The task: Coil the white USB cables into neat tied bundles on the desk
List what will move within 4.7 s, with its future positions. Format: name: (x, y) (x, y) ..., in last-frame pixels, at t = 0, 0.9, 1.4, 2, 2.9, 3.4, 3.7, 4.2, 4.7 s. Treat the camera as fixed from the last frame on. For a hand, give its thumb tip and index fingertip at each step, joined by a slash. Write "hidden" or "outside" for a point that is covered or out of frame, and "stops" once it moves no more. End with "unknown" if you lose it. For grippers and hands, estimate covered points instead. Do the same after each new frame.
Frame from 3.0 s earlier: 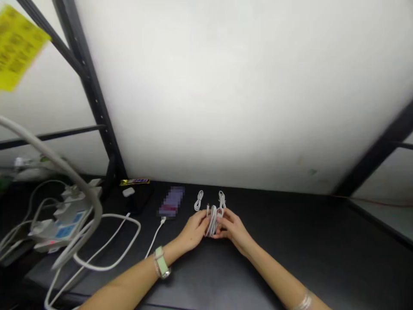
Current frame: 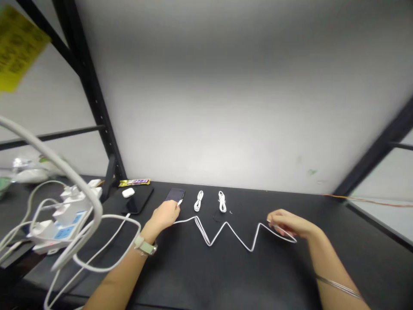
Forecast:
white USB cable: (227, 227) (211, 239) (212, 222) (214, 227) (202, 214) (210, 220) (208, 218) (208, 218) (214, 221)
left hand: (181, 205)/(178, 214) (205, 230)/(203, 228) unknown
right hand: (269, 220)/(271, 226) (220, 232)/(222, 235) (215, 219)/(215, 221) (215, 220)/(214, 225) (221, 217)/(221, 219) (213, 226)/(213, 227) (211, 224)/(215, 224) (211, 223)/(215, 219) (212, 231)/(207, 226)

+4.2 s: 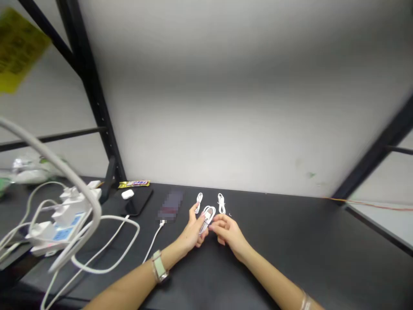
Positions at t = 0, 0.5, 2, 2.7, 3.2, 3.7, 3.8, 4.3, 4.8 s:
left hand: (205, 211)/(200, 206) (209, 215)/(211, 209) (209, 214)/(209, 235) (212, 217)/(214, 227) (215, 222)/(218, 218) (214, 223)/(215, 222) (214, 223)/(215, 223) (215, 226)/(214, 226) (212, 228)/(218, 227)
right hand: (210, 226)/(214, 222) (211, 234)/(207, 228) (209, 230)/(210, 231) (215, 230)/(210, 230) (216, 228)/(213, 230) (218, 228)/(214, 229) (217, 228)/(215, 231) (217, 230)/(216, 235) (217, 225)/(219, 236)

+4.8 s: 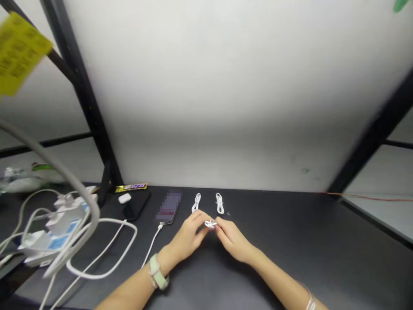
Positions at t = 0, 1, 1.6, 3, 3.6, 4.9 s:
white USB cable: (210, 225) (208, 226) (208, 229) (209, 221) (209, 211) (204, 201)
white USB cable: (196, 202) (196, 202) (196, 202) (196, 202) (197, 205) (206, 219)
black twist tie: hidden (209, 224) (209, 227) (209, 223) (209, 212) hidden
left hand: (210, 227)/(217, 226) (211, 223)/(212, 216) (209, 226)/(214, 222) (210, 222)/(209, 212) (195, 221)/(198, 214) (209, 221)/(207, 223)
right hand: (215, 225)/(218, 235) (216, 223)/(216, 222) (216, 229)/(210, 229) (209, 239)/(208, 239) (215, 229)/(210, 218) (211, 218)/(212, 223)

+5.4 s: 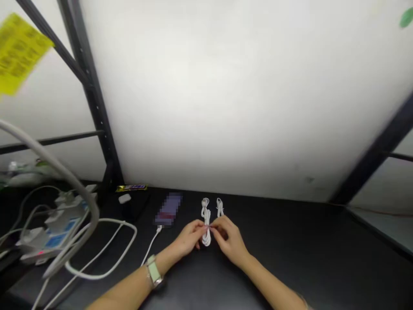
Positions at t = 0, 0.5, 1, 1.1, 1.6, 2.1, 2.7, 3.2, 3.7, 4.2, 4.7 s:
white USB cable: (206, 227) (206, 226) (207, 226) (207, 225) (209, 227) (210, 232) (212, 236) (209, 227) stops
black twist tie: (207, 226) (206, 225) (208, 226) (208, 225) (211, 225) (213, 229) (224, 217) hidden hidden hidden hidden
left hand: (209, 226)/(207, 231) (208, 224)/(206, 227) (209, 226)/(207, 229) (208, 224)/(208, 230) (210, 226)/(208, 231) (211, 233)/(210, 235) (213, 239)/(214, 241) (211, 228)/(215, 229) (211, 229)/(215, 229) (209, 228)/(214, 228) (208, 229)/(214, 220)
right hand: (213, 230)/(211, 229) (212, 228)/(214, 233) (213, 226)/(214, 231) (214, 227)/(213, 231) (218, 226)/(215, 228) (218, 230)/(215, 233) (226, 217)/(226, 220) (217, 229)/(215, 230) (215, 228)/(216, 227) (213, 230)/(213, 232) (211, 230)/(209, 232)

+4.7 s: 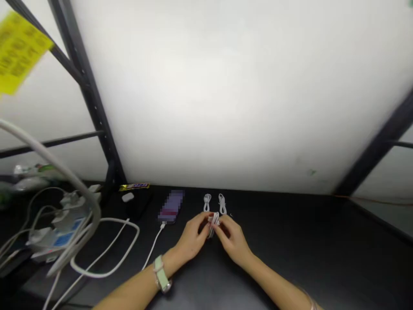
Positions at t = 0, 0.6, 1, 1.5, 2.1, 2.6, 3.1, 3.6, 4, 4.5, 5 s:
white USB cable: (213, 223) (214, 223) (212, 235) (219, 242) (223, 241) (215, 249) (212, 235) (211, 235) (213, 237) (200, 215) (206, 223)
left hand: (211, 224)/(216, 215) (208, 224)/(216, 219) (210, 230)/(215, 222) (184, 215)/(187, 211) (184, 219)/(187, 217) (211, 238)/(214, 235) (213, 225)/(217, 227) (210, 220)/(215, 236) (217, 253)/(216, 248) (205, 219)/(204, 223) (213, 242)/(209, 232)
right hand: (214, 225)/(212, 227) (215, 229)/(211, 229) (214, 224)/(214, 230) (244, 227)/(254, 237) (247, 229)/(256, 240) (214, 234)/(213, 245) (215, 221)/(211, 230) (216, 222)/(219, 228) (217, 221)/(219, 230) (218, 226)/(219, 225) (211, 224)/(211, 228)

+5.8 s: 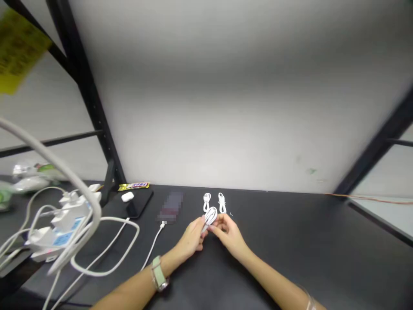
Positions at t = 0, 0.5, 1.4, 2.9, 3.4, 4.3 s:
white USB cable: (208, 220) (212, 224) (212, 228) (212, 225) (215, 227) (215, 232)
black twist tie: (208, 225) (210, 227) (211, 230) (212, 228) (215, 228) (216, 229)
left hand: (207, 214)/(210, 226) (210, 217)/(213, 232) (211, 218)/(212, 237) (211, 218)/(213, 234) (213, 225)/(219, 236) (217, 228)/(219, 225)
right hand: (209, 226)/(212, 222) (210, 228)/(209, 224) (210, 234)/(212, 228) (212, 227)/(211, 234) (217, 230)/(214, 236) (219, 231)/(219, 239)

